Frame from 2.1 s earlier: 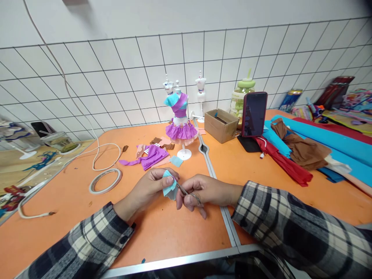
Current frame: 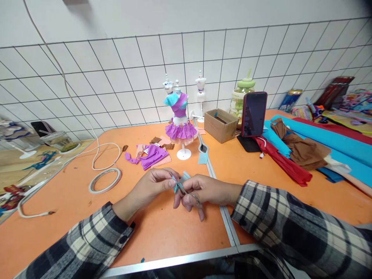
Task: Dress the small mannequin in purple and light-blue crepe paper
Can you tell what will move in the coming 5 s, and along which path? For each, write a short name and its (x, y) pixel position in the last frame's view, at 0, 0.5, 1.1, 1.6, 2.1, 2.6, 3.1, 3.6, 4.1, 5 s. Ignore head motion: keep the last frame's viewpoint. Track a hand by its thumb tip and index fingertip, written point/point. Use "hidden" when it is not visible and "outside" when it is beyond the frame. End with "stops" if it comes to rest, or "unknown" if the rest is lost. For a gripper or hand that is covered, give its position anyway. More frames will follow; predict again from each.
small metal scissors: (186, 193) (189, 183) (189, 173) (186, 170) (185, 174) (189, 164) (196, 162) (193, 182) (191, 192) (190, 197)
light-blue crepe paper strip: (177, 185) (177, 189) (163, 190) (163, 190) (163, 190) (163, 192) (173, 182) (166, 169) (176, 178) (176, 181)
small light-blue crepe paper petal: (203, 158) (203, 158) (182, 170) (180, 170) (176, 170) (179, 170) stops
left hand: (177, 183)/(178, 188) (178, 178)/(177, 183) (170, 175)/(171, 158) (168, 178)/(177, 167) (170, 178)/(183, 177) (176, 170)/(173, 157) (183, 174)/(180, 170) (172, 167)/(172, 167) (180, 178)/(181, 172) (177, 191)/(182, 170)
right hand: (181, 204)/(175, 209) (188, 189)/(180, 196) (189, 187)/(189, 179) (185, 181)/(187, 174) (186, 188)/(187, 180) (185, 177)/(186, 172) (182, 174)/(193, 166) (185, 189)/(185, 195) (184, 206)/(184, 210) (188, 217)/(178, 222)

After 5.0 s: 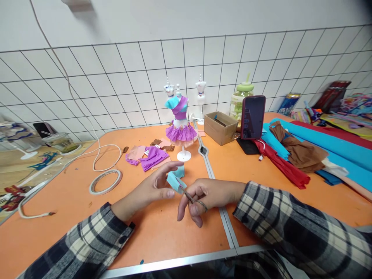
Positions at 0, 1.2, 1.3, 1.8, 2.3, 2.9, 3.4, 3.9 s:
light-blue crepe paper strip: (176, 182) (172, 190) (171, 188) (174, 188) (176, 189) (174, 196) stops
left hand: (177, 191)/(182, 171) (181, 188)/(177, 193) (180, 189)/(175, 194) (179, 191)/(182, 185) (179, 185)/(179, 189) (181, 190)/(179, 193) (184, 193)/(182, 196) (185, 193)/(181, 196)

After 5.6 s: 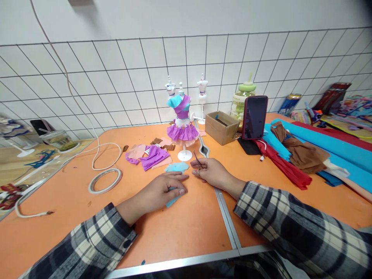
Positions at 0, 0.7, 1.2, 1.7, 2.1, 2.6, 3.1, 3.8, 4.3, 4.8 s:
small metal scissors: (199, 164) (194, 175) (201, 163) (192, 189) (193, 192) (192, 199) (191, 198) (190, 194) stops
light-blue crepe paper strip: (173, 199) (177, 186) (173, 171) (178, 173) (179, 177) (173, 184) (173, 178) (172, 181) (176, 180) (173, 183)
left hand: (185, 191)/(188, 195) (186, 176)/(184, 166) (177, 169)/(177, 172) (181, 176)/(182, 170) (184, 180)/(186, 172) (181, 187)/(178, 186) (179, 183)/(181, 179) (181, 181)/(178, 186) (180, 180)/(182, 181) (179, 179)/(180, 182)
right hand: (192, 172)/(189, 166) (182, 182)/(181, 175) (189, 165)/(188, 164) (183, 202)/(184, 206) (183, 206)/(182, 206) (188, 218)/(174, 216) (185, 217)/(172, 212) (186, 211)/(172, 209) (189, 212)/(172, 211) (189, 211)/(172, 210)

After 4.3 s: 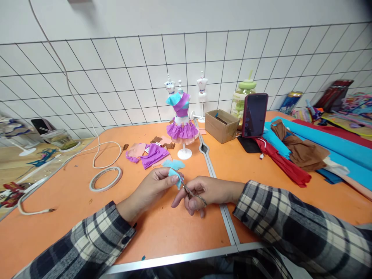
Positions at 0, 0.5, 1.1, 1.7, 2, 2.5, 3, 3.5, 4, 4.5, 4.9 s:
light-blue crepe paper strip: (175, 177) (172, 181) (173, 182) (171, 180) (171, 178) (173, 181) (174, 183) (175, 186) (178, 182) (177, 189) (178, 192)
left hand: (179, 177)/(181, 179) (179, 176)/(180, 180) (178, 178)/(181, 185) (178, 179)/(180, 181) (178, 177)/(181, 177) (181, 180)/(180, 186) (183, 185)/(182, 189) (185, 188)/(181, 194) (177, 175)/(182, 176) (182, 180)/(180, 186) (183, 185)/(179, 189)
right hand: (188, 209)/(172, 208) (188, 208)/(172, 208) (188, 209)/(174, 210) (187, 209)/(177, 211) (185, 209)/(175, 210) (187, 212)/(176, 212) (187, 212)/(176, 213) (188, 210)/(179, 215) (186, 206)/(178, 209) (187, 208)/(179, 212) (189, 209)/(178, 213)

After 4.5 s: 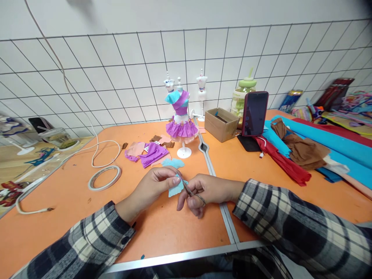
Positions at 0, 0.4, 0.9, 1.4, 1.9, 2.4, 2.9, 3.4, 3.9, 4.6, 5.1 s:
small metal scissors: (189, 191) (189, 191) (189, 192) (189, 166) (179, 161) (175, 170) (177, 171) (182, 168) stops
light-blue crepe paper strip: (176, 188) (177, 191) (178, 193) (168, 166) (170, 165) (170, 168) (173, 168) (178, 169) stops
white tape roll: (105, 178) (105, 178) (105, 178) (105, 178) (105, 178) (105, 178) (105, 178) (105, 178) (138, 172) (188, 162) (181, 157)
left hand: (181, 179)/(180, 185) (182, 184)/(178, 188) (185, 186)/(180, 192) (172, 160)/(172, 156) (171, 166)/(166, 163) (174, 171)/(168, 159) (175, 171)/(169, 162) (163, 155)/(161, 159) unknown
right hand: (187, 208)/(178, 211) (188, 208)/(177, 212) (188, 208)/(179, 214) (187, 180)/(189, 172) (181, 174)/(182, 163) (178, 186)/(183, 172) (181, 174)/(178, 169) (182, 169)/(179, 169) (193, 170)/(188, 171) (193, 162)/(191, 155) (196, 158)/(195, 152)

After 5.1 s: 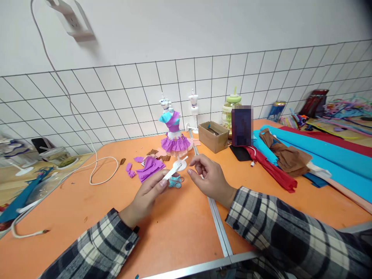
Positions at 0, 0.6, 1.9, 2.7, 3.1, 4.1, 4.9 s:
white tape roll: (172, 172) (167, 174) (175, 182) (177, 183) (169, 178) (172, 178) (176, 183)
left hand: (167, 179)/(176, 179) (171, 183)/(175, 183) (176, 186)/(180, 187) (171, 178)/(176, 183) (172, 181)/(175, 181) (173, 183)/(173, 184) (178, 185)/(177, 189)
right hand: (189, 171)/(187, 165) (189, 179)/(186, 177) (188, 179)/(186, 180) (186, 175)/(185, 174) (187, 184)/(186, 184) (183, 193)/(180, 195) (181, 185)/(182, 184)

